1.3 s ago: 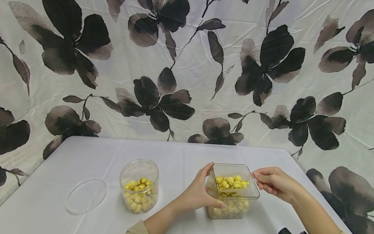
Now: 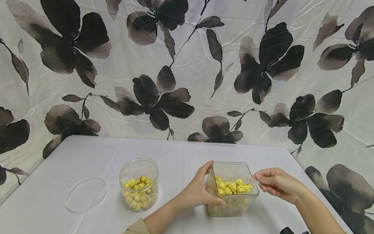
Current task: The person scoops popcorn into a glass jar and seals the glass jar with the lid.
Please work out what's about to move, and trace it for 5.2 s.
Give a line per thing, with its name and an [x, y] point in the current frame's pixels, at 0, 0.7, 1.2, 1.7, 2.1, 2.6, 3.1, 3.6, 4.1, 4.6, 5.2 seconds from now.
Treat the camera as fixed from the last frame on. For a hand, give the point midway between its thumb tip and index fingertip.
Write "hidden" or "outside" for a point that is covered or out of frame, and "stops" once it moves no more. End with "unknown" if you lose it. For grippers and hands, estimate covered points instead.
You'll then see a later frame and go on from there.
translucent plastic scoop: [236, 187] [237, 179] [237, 174] [237, 170] [237, 167] [234, 160] [224, 154] [211, 151] [196, 150] [176, 154] [158, 161]
left hand: [213, 177] [213, 177] [213, 177] [213, 177] [212, 177] [202, 171] [184, 166] [163, 161] [137, 165] [128, 171] [131, 174]
right hand: [249, 178] [251, 174] [253, 171] [253, 168] [252, 165] [250, 158] [239, 152] [228, 148] [215, 146] [194, 148] [173, 150]

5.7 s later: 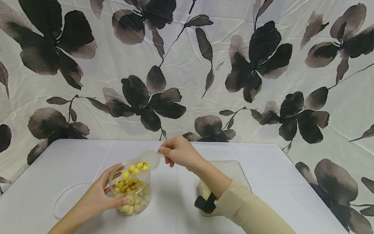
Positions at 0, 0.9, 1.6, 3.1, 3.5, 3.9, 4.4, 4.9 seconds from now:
translucent plastic scoop: [144, 164] [159, 155] [177, 147] [223, 149] [231, 152] [238, 153] [239, 161] [231, 172]
left hand: [122, 178] [122, 178] [121, 178] [133, 159] [152, 161] [170, 167] [191, 174] [202, 178]
right hand: [154, 152] [176, 146] [193, 142] [238, 145] [245, 146] [253, 146] [247, 148] [232, 160]

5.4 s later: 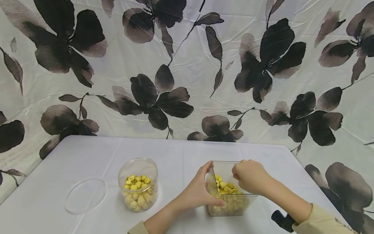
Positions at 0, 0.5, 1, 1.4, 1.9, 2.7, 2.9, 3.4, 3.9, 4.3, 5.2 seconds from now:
right hand: [232, 177] [235, 169] [238, 172] [235, 177] [236, 174] [234, 176] [234, 177] [234, 178] [235, 177] [235, 179] [237, 173]

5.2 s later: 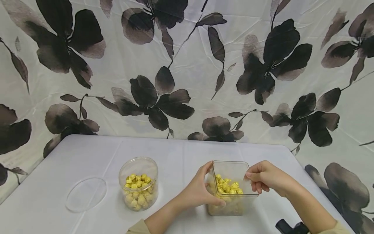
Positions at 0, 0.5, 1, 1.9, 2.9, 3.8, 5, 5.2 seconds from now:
translucent plastic scoop: [234, 186] [233, 188] [234, 195] [234, 186] [240, 190] stops
right hand: [237, 178] [239, 179] [242, 187] [243, 177] [247, 181] [252, 181] [256, 180] [256, 182]

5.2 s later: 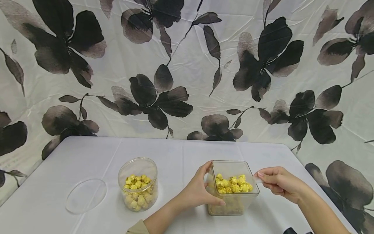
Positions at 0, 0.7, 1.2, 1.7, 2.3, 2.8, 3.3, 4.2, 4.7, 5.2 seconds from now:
translucent plastic scoop: [237, 184] [234, 180] [237, 180] [236, 184] [238, 184] [234, 180] [236, 184] [237, 180] [237, 177] [239, 171]
right hand: [250, 176] [249, 175] [252, 174] [249, 177] [252, 176] [249, 174] [249, 177] [252, 175] [253, 171] [255, 167]

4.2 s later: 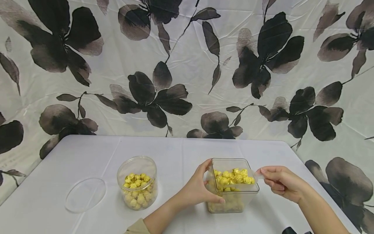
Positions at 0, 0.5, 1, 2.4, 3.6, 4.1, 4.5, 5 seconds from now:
translucent plastic scoop: [237, 178] [237, 175] [238, 169] [208, 155] [160, 161] [150, 161] stops
left hand: [213, 175] [212, 175] [209, 174] [149, 170] [127, 173] stops
right hand: [252, 172] [253, 169] [255, 165] [225, 152] [178, 152] [166, 150] [158, 149] [158, 152]

